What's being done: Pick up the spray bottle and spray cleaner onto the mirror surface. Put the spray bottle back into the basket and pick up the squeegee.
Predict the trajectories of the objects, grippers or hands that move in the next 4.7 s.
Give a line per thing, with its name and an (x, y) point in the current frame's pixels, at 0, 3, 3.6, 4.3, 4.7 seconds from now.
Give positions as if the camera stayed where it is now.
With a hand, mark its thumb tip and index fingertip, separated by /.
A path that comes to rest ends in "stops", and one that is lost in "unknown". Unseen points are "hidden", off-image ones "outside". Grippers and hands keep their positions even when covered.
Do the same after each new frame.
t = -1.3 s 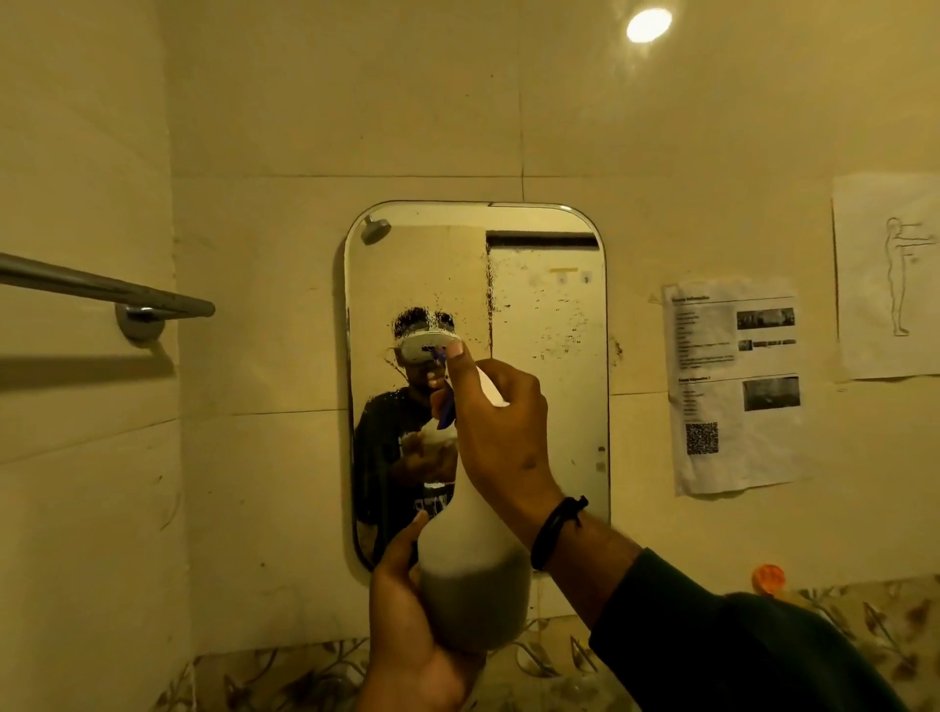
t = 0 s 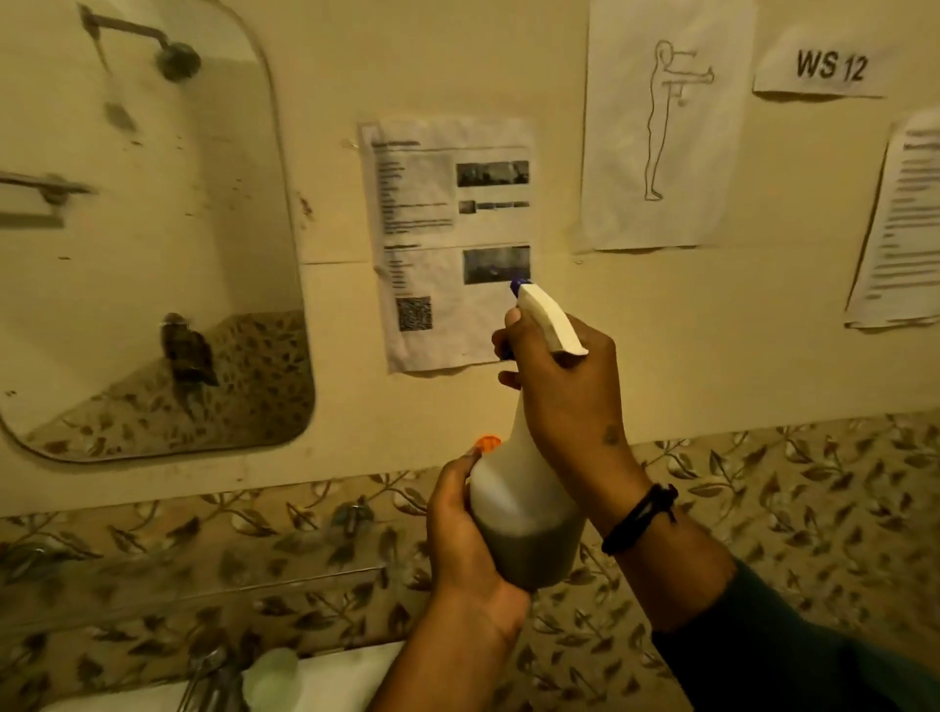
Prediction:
white spray bottle with blue nozzle: (526, 477) outside outside stops
left hand: (482, 446)/(521, 447) outside outside outside outside
right hand: (511, 306)/(506, 323) outside outside outside outside

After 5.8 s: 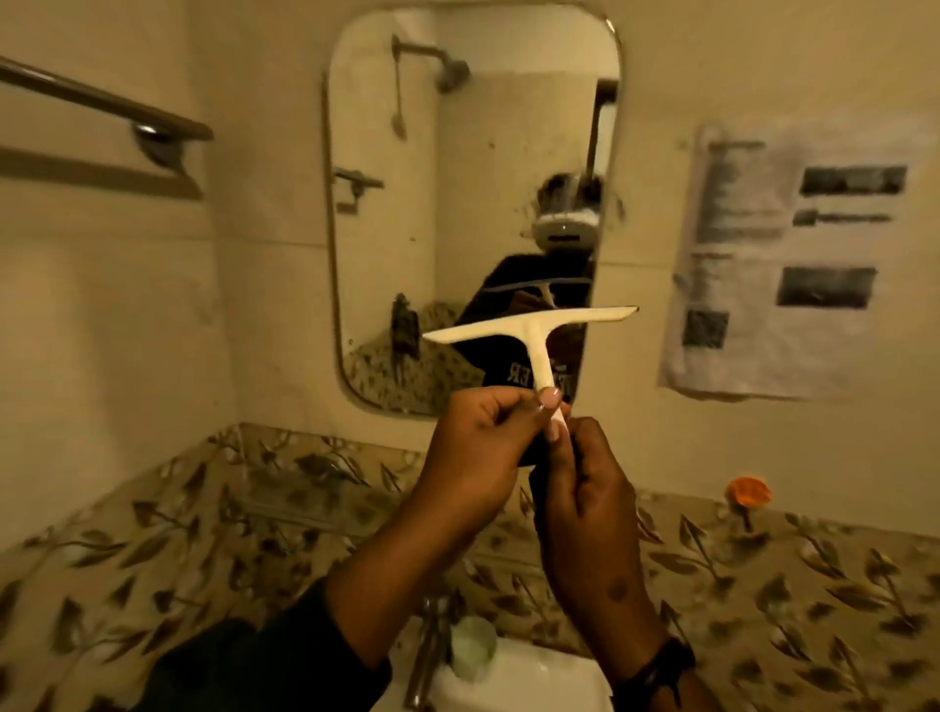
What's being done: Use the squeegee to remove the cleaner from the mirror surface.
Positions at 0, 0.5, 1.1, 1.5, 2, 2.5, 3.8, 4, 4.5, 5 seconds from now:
white squeegee with blue handle: (540, 361) (460, 253) (389, 62) (397, 14) (392, 34) (361, 62) (412, 63) (352, 63) (365, 98) (333, 81)
left hand: (548, 393)/(563, 415) (457, 271)/(484, 292) (380, 86)/(399, 121) (311, 19)/(317, 20) (329, 38)/(335, 34) stops
right hand: (552, 427)/(528, 434) (444, 335)/(442, 342) (369, 138)/(386, 56) (385, 86)/outside (390, 113)/(401, 19) (376, 130)/(366, 43) (414, 127)/(417, 45) (377, 119)/(357, 42) (397, 130)/(371, 81) (354, 95)/(327, 60)

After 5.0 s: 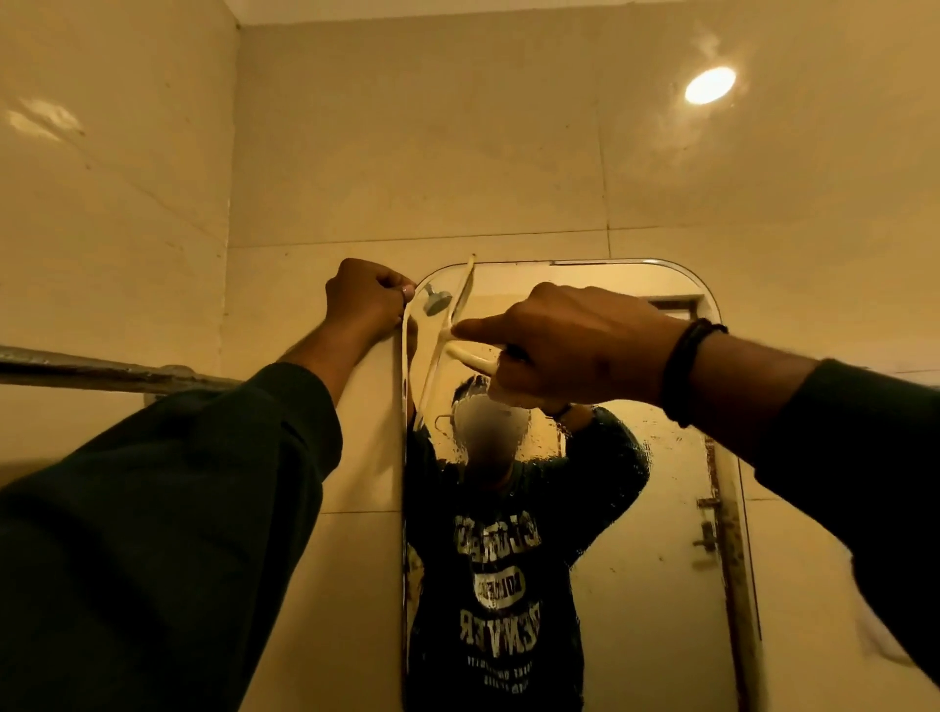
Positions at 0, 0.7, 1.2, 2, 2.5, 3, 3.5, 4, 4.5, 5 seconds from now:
white squeegee with blue handle: (454, 333) (502, 336) (525, 289) (586, 301) (636, 351) (641, 373) (647, 356) (652, 333) (680, 356) (693, 410)
right hand: (489, 349)/(447, 313) (532, 364)/(499, 318) (546, 319)/(518, 268) (608, 330)/(587, 276) (652, 398)/(633, 337) (652, 425)/(641, 358) (655, 414)/(650, 341) (664, 375)/(651, 313) (689, 407)/(680, 336) (703, 467)/(690, 390)

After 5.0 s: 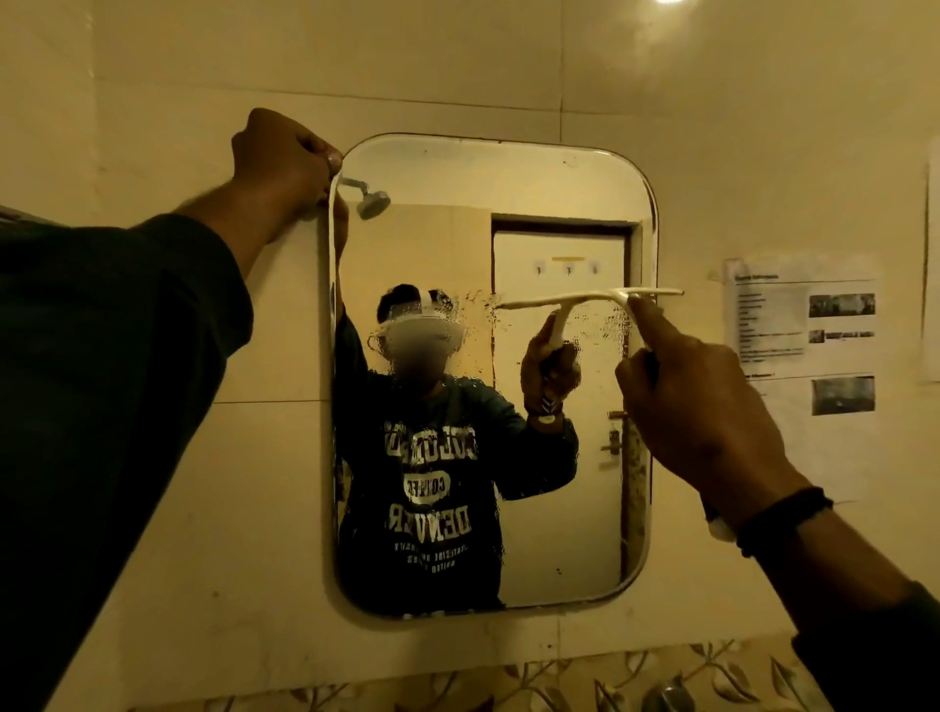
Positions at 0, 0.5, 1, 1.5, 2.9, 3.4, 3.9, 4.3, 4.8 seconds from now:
white squeegee with blue handle: (623, 298) (353, 299) (454, 327) (387, 301) (484, 317) (503, 355) (505, 350) (473, 307) (516, 301)
left hand: (335, 157)/(335, 149) (333, 158)/(335, 155) (332, 156)/(332, 150) (334, 156)/(331, 149) (352, 170)/(344, 159) stops
right hand: (624, 351)/(623, 279) (389, 337)/(358, 269) (490, 381)/(458, 305) (425, 346)/(391, 268) (508, 365)/(492, 292) (527, 384)/(502, 337) (530, 382)/(502, 327) (482, 334)/(471, 303) (526, 333)/(511, 290)

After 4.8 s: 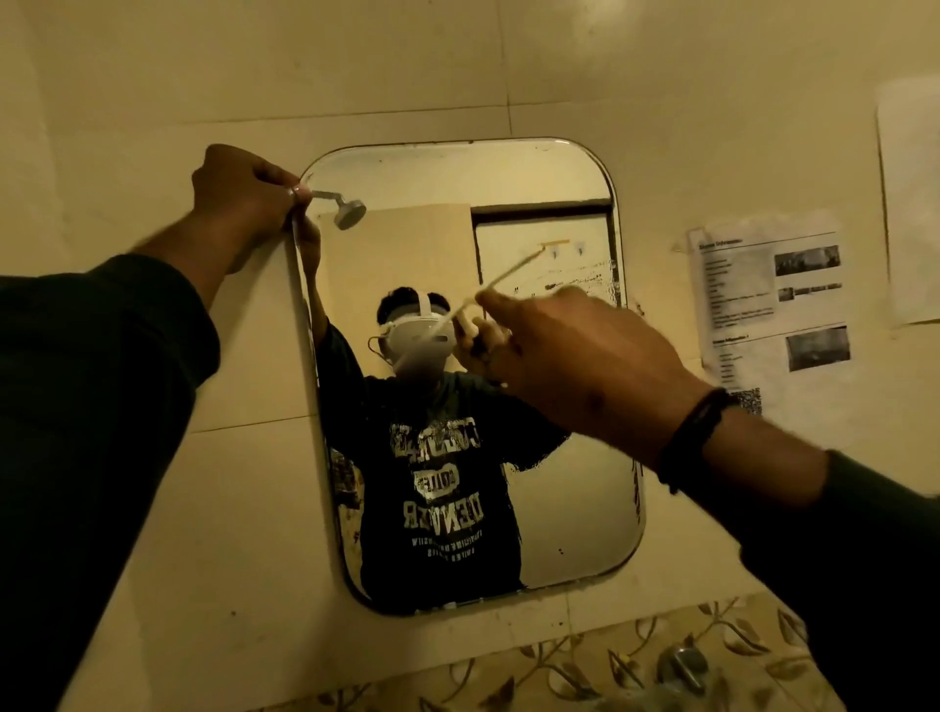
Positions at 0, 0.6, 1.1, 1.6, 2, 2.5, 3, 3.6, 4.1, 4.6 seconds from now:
white squeegee with blue handle: (479, 298) (504, 275) (553, 315) (586, 349) (574, 314) (510, 314) (491, 377) (447, 406) (420, 432) (362, 407)
right hand: (491, 328)/(474, 288) (514, 308)/(499, 262) (561, 352)/(543, 304) (604, 392)/(589, 330) (586, 345)/(572, 298) (518, 345)/(502, 308) (514, 414)/(487, 354) (469, 451)/(449, 376) (440, 495)/(422, 410) (386, 476)/(369, 404)

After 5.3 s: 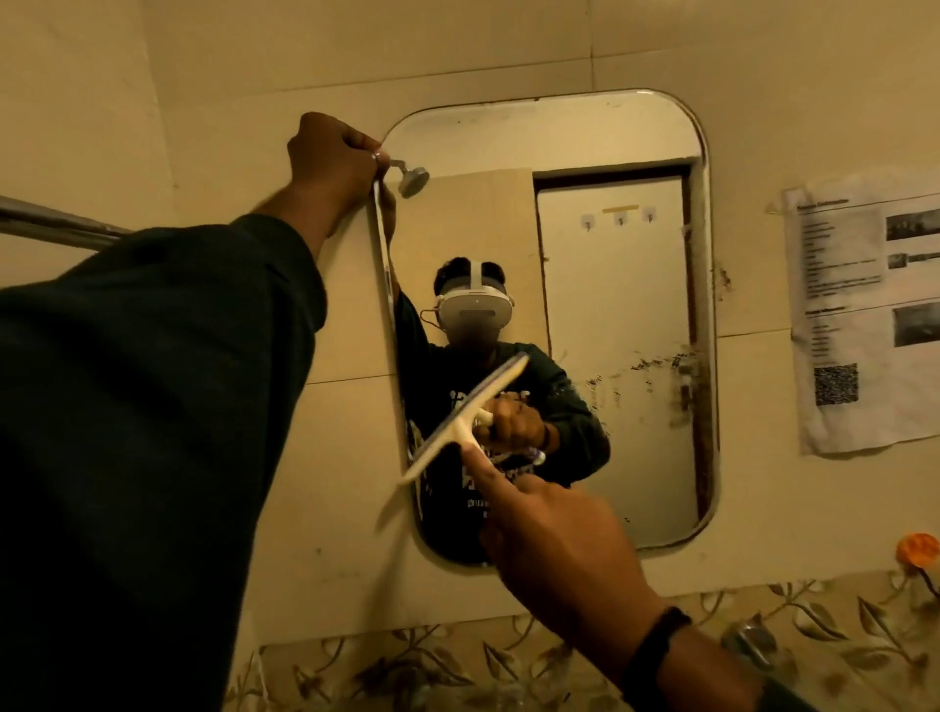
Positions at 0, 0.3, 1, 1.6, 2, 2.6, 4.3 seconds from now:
white squeegee with blue handle: (464, 430) (433, 399) (467, 382) (502, 361) (574, 425) hidden hidden
right hand: (486, 521)/(470, 441) (444, 452)/(429, 378) (491, 431)/(467, 358) (526, 410)/(503, 337) (596, 483)/(586, 400) unknown

